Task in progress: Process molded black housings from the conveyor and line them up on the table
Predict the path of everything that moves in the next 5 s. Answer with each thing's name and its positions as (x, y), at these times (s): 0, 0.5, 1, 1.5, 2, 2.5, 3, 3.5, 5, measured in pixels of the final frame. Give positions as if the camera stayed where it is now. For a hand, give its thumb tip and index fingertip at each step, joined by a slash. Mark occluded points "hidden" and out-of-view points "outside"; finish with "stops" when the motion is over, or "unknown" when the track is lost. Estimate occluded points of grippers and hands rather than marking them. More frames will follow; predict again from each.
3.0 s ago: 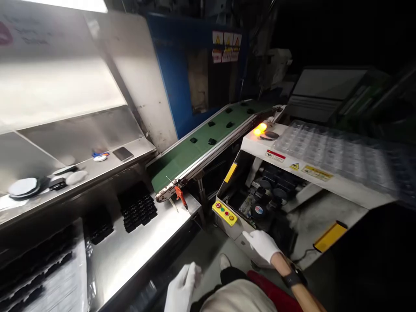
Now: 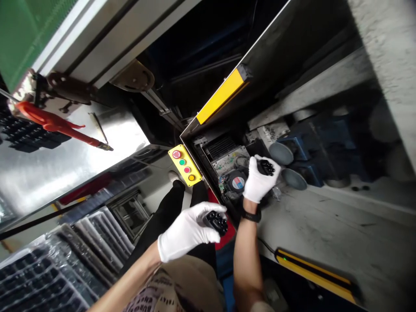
black molded housing: (216, 223) (208, 222) (202, 217) (199, 217) (196, 213) (201, 210) (203, 208) (192, 204) outside
black molded housing: (265, 167) (268, 168) (267, 167) (269, 168) (267, 166) (268, 166) (269, 167) (254, 171) outside
left hand: (225, 239)/(224, 211) (217, 238)/(214, 214) (213, 232)/(210, 216) (207, 230)/(205, 215) (204, 225)/(205, 211) (209, 222)/(210, 208) (210, 217)/(210, 205) (198, 211)/(197, 199) outside
right hand: (257, 159)/(267, 159) (262, 151)/(261, 159) (262, 150)/(258, 158) (259, 149)/(259, 160) (257, 151)/(260, 160) (258, 150)/(261, 160) (260, 151)/(261, 161) (241, 158)/(252, 157) outside

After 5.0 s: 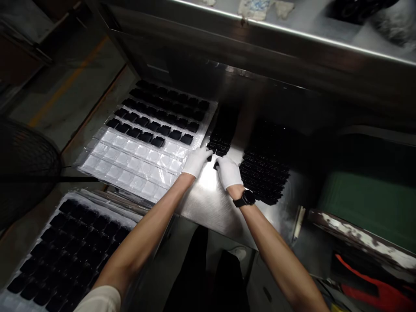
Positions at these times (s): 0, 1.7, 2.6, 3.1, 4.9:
left hand: (207, 158)/(213, 156) outside outside outside outside

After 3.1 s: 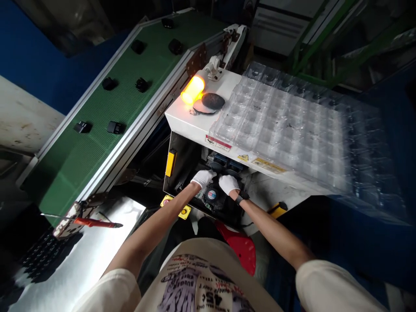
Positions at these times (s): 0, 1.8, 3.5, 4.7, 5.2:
black molded housing: hidden hidden (51, 306) outside outside
left hand: (212, 180)/(216, 177) (141, 239)/(151, 237) (50, 300)/(74, 285) outside outside

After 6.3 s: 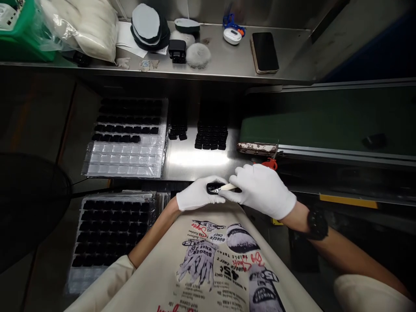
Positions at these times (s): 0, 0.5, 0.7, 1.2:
black molded housing: (214, 188) (219, 188) (222, 185) (230, 188)
white-handled trimming knife: (225, 187) (228, 187) (231, 185) (239, 189)
left hand: (226, 201)/(229, 187) (231, 202)/(231, 192) (234, 197)/(236, 187) (241, 198)/(243, 189)
right hand: (219, 189)/(236, 187) (222, 190)/(238, 186) (226, 186)/(241, 186) (233, 190)/(247, 190)

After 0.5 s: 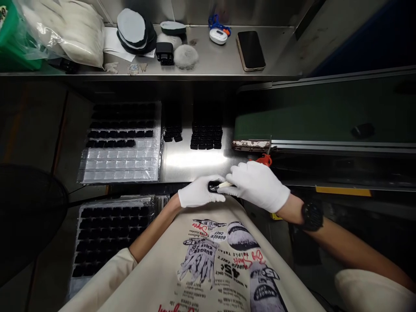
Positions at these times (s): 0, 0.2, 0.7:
black molded housing: (214, 186) (217, 183) (226, 185)
white-handled trimming knife: (223, 185) (226, 183) (235, 185)
left hand: (227, 199)/(227, 189) (230, 193)/(232, 184) (237, 194)/(238, 185)
right hand: (217, 187)/(233, 182) (221, 184)/(236, 182) (228, 187)/(243, 187)

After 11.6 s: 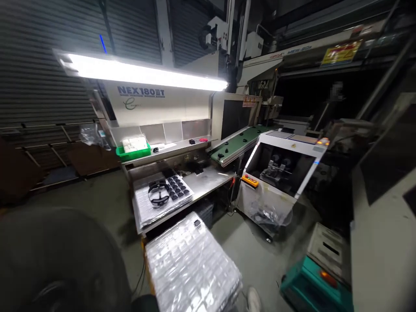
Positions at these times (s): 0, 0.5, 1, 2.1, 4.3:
black molded housing: hidden (220, 154) (220, 154) (220, 155) (205, 175)
black molded housing: hidden (226, 149) (226, 149) (221, 149) (204, 168)

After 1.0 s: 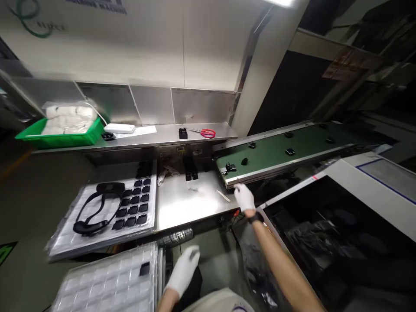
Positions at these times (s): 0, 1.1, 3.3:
black molded housing: (229, 168) (228, 169) (194, 192)
black molded housing: (244, 161) (235, 158) (198, 178)
left hand: (198, 252)/(201, 248) (229, 170)/(229, 165) (195, 194)/(195, 192)
right hand: (237, 190)/(234, 189) (234, 158)/(236, 157) (200, 179)/(198, 176)

